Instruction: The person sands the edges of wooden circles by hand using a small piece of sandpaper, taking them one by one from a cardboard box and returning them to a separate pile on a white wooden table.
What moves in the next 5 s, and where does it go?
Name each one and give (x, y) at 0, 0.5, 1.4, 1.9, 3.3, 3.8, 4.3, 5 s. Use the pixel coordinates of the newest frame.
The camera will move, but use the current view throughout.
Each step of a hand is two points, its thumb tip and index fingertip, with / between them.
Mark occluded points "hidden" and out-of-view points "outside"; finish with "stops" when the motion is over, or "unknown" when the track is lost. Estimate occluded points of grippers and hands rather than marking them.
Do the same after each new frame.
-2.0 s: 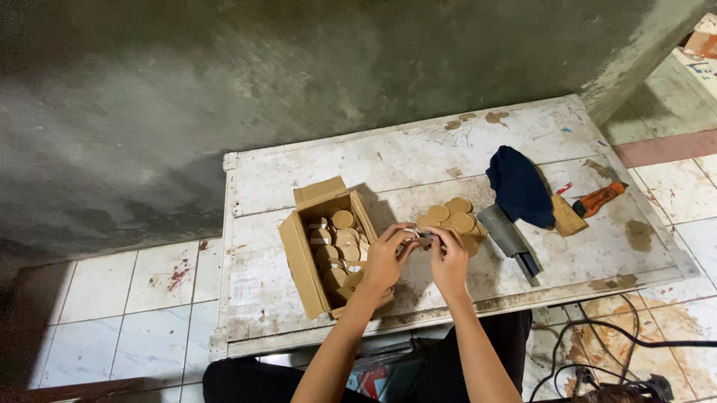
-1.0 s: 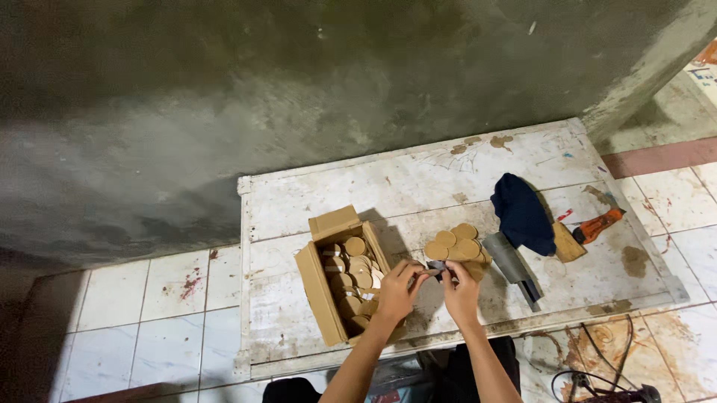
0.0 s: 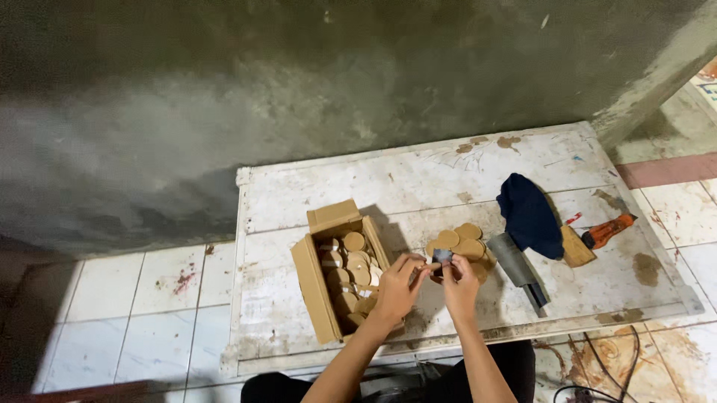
small gray sandpaper piece: (443, 257) (441, 262) (431, 262) (412, 267) (424, 262) (428, 262) (426, 261) (418, 265)
wooden circle: (431, 266) (421, 261) (419, 255) (405, 263) (416, 261) (418, 262) (418, 261) (411, 263)
left hand: (427, 267)/(424, 268) (424, 266)/(422, 257) (418, 258)/(418, 252) (412, 266)/(410, 266) (417, 263)/(416, 261) (420, 263)/(417, 264) (418, 263)/(417, 261) (416, 268)/(413, 264)
right hand: (446, 262)/(447, 258) (440, 268)/(445, 259) (439, 264)/(431, 247) (429, 269)/(411, 255) (433, 266)/(422, 250) (437, 265)/(424, 250) (434, 267)/(426, 255) (430, 268)/(417, 254)

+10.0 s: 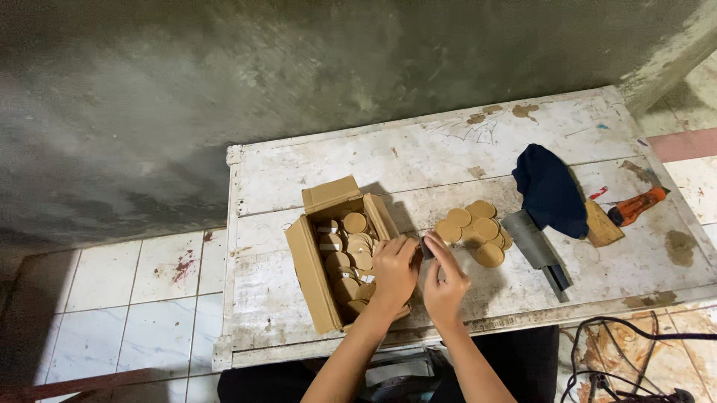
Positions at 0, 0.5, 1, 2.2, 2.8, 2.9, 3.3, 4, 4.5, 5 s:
small gray sandpaper piece: (426, 247) (430, 246) (429, 243) (435, 244) (430, 243) (428, 240) (432, 249) (440, 245) (435, 249) (486, 248)
wooden circle: (417, 245) (420, 245) (422, 248) (418, 242) (424, 249) (424, 246) (426, 245) (424, 245) (420, 235) (478, 231)
right hand: (438, 252)/(425, 235) (438, 255)/(435, 232) (437, 260)/(429, 246) (442, 256)/(435, 242) (440, 261)/(432, 242) (434, 262)/(427, 247) (428, 258)/(422, 249) (438, 252)/(434, 241) (430, 250)/(429, 241) (476, 245)/(484, 254)

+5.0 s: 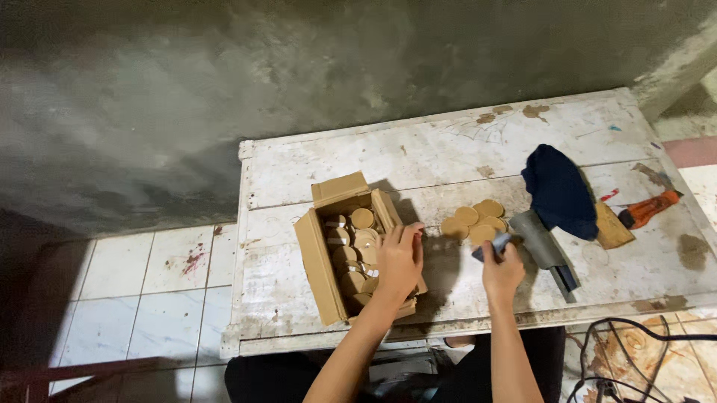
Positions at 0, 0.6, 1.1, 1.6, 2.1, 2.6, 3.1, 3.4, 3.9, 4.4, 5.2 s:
small gray sandpaper piece: (494, 246) (507, 243) (488, 238) (466, 248) (453, 239) (451, 240) (448, 247) stops
wooden circle: hidden hidden (360, 208) (445, 235) (441, 235) (439, 240) stops
left hand: (416, 240)/(422, 229) (358, 226)/(352, 213) (362, 213)/(359, 205) (438, 238)/(440, 234) (437, 240)/(438, 237) (435, 245)/(436, 241) (440, 244)/(437, 243) stops
right hand: (484, 243)/(492, 253) (501, 245)/(503, 242) (490, 247)/(489, 253) (463, 238)/(482, 229) (449, 241)/(453, 239) (452, 247)/(451, 247) (456, 245)/(449, 234) stops

